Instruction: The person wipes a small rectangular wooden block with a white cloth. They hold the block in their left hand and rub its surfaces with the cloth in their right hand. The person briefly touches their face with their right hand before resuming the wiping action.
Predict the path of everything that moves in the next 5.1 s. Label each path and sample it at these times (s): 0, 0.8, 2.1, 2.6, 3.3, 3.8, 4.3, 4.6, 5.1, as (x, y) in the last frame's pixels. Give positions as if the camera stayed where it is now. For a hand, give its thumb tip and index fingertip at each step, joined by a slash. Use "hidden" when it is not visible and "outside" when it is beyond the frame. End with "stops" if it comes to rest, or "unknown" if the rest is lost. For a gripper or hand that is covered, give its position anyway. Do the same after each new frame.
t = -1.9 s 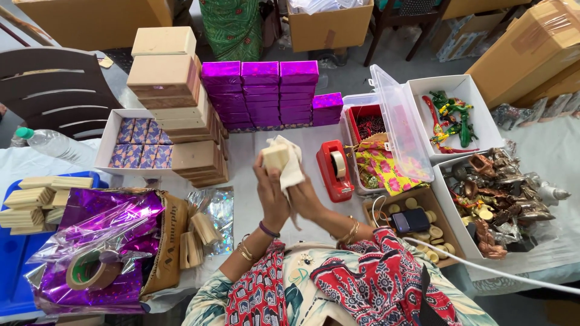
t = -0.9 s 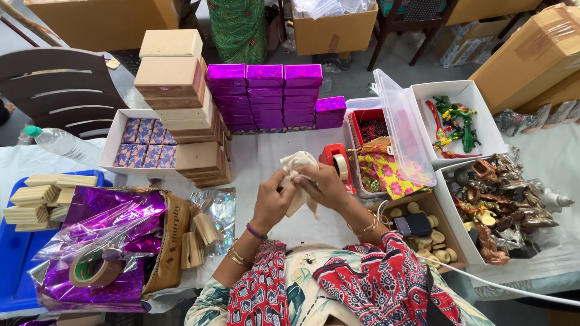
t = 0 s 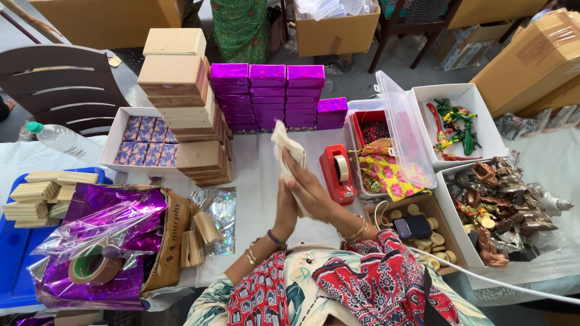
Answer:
small rectangular wooden block: hidden (262, 171) hidden hidden (276, 170) (270, 164) (272, 174) (247, 167) (256, 169)
white cloth: (288, 154) (280, 178) (280, 174) (286, 169) (292, 170) (297, 180) (290, 191) (305, 172) (286, 143)
left hand: (280, 180)/(292, 171) (252, 176)/(274, 166) (279, 185)/(273, 170) (289, 187)/(275, 169) (290, 176)/(271, 158) (271, 167)/(258, 151) (293, 176)/(258, 173) (235, 166)/(226, 155) (276, 174)/(266, 156)
right hand: (287, 183)/(285, 151) (277, 195)/(273, 170) (283, 168)/(276, 155) (284, 160)/(285, 132) (286, 167)/(283, 152) (280, 185)/(293, 179) (286, 184)/(278, 183) (306, 166)/(302, 163) (278, 181)/(271, 154)

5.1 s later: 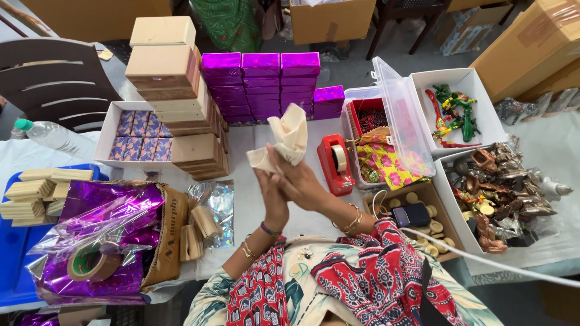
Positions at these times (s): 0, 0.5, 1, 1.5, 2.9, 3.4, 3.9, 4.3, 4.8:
small rectangular wooden block: (255, 167) (262, 168) (268, 169) (291, 190) hidden (298, 178) (287, 179) (297, 182) (307, 181)
white cloth: (285, 140) (268, 151) (283, 161) (285, 159) (278, 161) (296, 156) (301, 151) (303, 160) (305, 146)
left hand: (275, 172)/(264, 154) (278, 186)/(265, 169) (264, 179)/(273, 166) (276, 179)/(288, 170) (263, 174)/(276, 166) (300, 180)/(299, 174) (293, 178)/(292, 179) (304, 186)/(299, 183) (308, 189)/(305, 180)
right hand: (277, 179)/(269, 152) (267, 186)/(256, 164) (279, 188)/(270, 169) (296, 163)/(283, 166) (274, 193)/(270, 168) (302, 150)/(295, 155) (298, 159)/(293, 142) (311, 158)/(302, 156) (307, 152)/(302, 141)

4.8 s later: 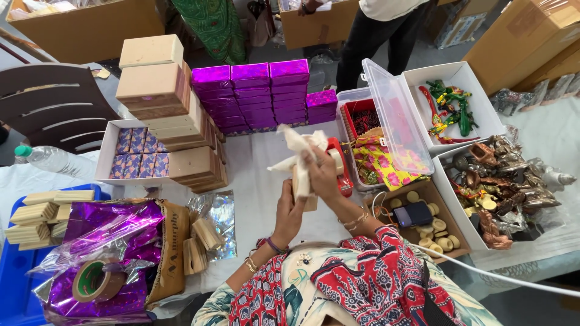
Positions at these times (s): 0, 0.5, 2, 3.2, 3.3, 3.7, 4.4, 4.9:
small rectangular wooden block: (304, 185) (277, 172) (269, 168) (298, 205) (300, 208) hidden hidden (297, 201)
white cloth: (300, 150) (304, 177) (282, 165) (284, 173) (292, 175) (269, 171) (279, 175) (285, 158)
left hand: (304, 193)/(302, 184) (271, 180)/(282, 175) (271, 182)/(275, 173) (280, 181)/(292, 171) (284, 180)/(300, 173) (280, 188)/(285, 173) (261, 180)/(283, 168) (283, 186)/(299, 178)
right hand: (302, 156)/(297, 145) (294, 192)/(294, 190) (287, 186)/(287, 162) (288, 174)/(286, 161) (293, 167)/(287, 163) (276, 199)/(271, 174) (288, 197)/(283, 176) (296, 180)/(287, 171)

